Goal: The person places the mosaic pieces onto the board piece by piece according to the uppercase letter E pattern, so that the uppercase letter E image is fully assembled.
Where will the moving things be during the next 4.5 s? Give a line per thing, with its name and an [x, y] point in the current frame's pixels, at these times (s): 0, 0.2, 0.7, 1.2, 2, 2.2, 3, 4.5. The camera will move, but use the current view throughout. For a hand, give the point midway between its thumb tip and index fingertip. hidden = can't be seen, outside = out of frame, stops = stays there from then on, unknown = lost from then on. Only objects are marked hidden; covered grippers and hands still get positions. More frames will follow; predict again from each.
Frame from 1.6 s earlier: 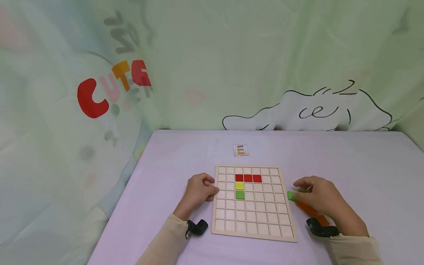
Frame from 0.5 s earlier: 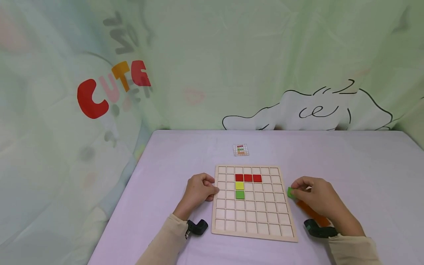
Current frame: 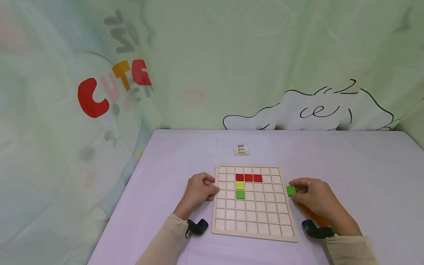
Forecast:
green square tile: [291, 191] [291, 191] [288, 188] [265, 190] [252, 194] stops
right hand: [300, 190] [300, 191] [296, 190] [274, 192] [261, 196] [260, 196] [260, 197] [312, 192]

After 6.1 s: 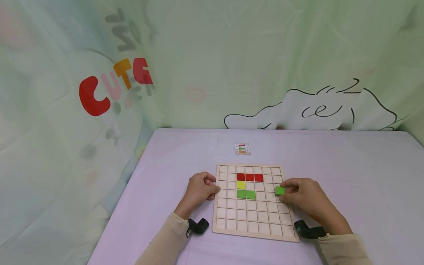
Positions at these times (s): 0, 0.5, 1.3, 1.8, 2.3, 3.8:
green square tile: [280, 191] [266, 193] [262, 195] stops
right hand: [289, 193] [276, 195] [271, 196] [271, 197] [270, 196] [329, 200]

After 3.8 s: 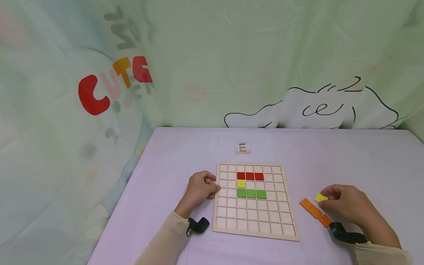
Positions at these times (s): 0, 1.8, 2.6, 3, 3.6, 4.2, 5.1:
yellow square tile: [321, 197] [277, 194] [247, 201] [244, 201] stops
right hand: [329, 199] [287, 196] [257, 204] [255, 204] [253, 205] [264, 197] [315, 206]

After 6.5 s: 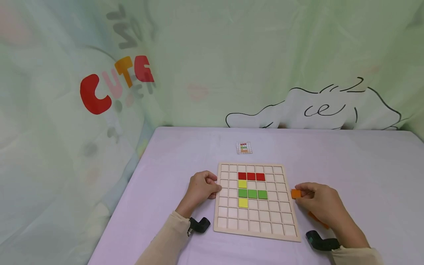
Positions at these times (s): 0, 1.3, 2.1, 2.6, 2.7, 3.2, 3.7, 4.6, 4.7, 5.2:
orange square tile: [296, 194] [254, 208] [244, 212] stops
orange square tile: [313, 216] [313, 216] [313, 216] [313, 216] [313, 216] [313, 216] [313, 216] [316, 212] [317, 212] [308, 204]
right hand: [306, 194] [262, 210] [254, 214] [254, 215] [254, 215] [254, 215] [268, 206] [322, 210] [321, 210] [313, 203]

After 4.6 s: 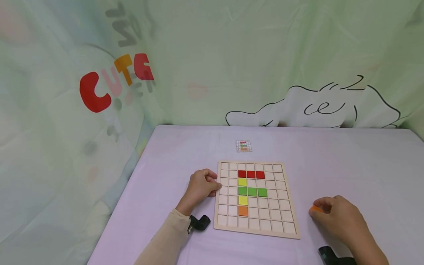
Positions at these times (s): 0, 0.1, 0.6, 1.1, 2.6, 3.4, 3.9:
orange square tile: [315, 210] [316, 209] [307, 202] [299, 206] [256, 210] stops
right hand: [321, 207] [321, 207] [313, 200] [307, 206] [264, 213] stops

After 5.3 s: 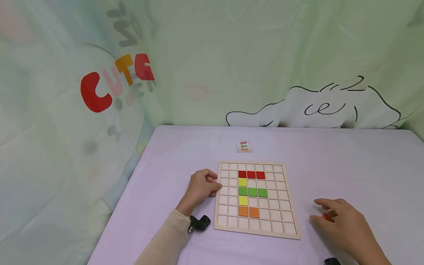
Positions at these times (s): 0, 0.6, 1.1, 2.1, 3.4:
orange square tile: [327, 218] [327, 218] [311, 214] [273, 212] [265, 213]
right hand: [321, 208] [329, 215] [318, 212] [282, 214] [272, 215]

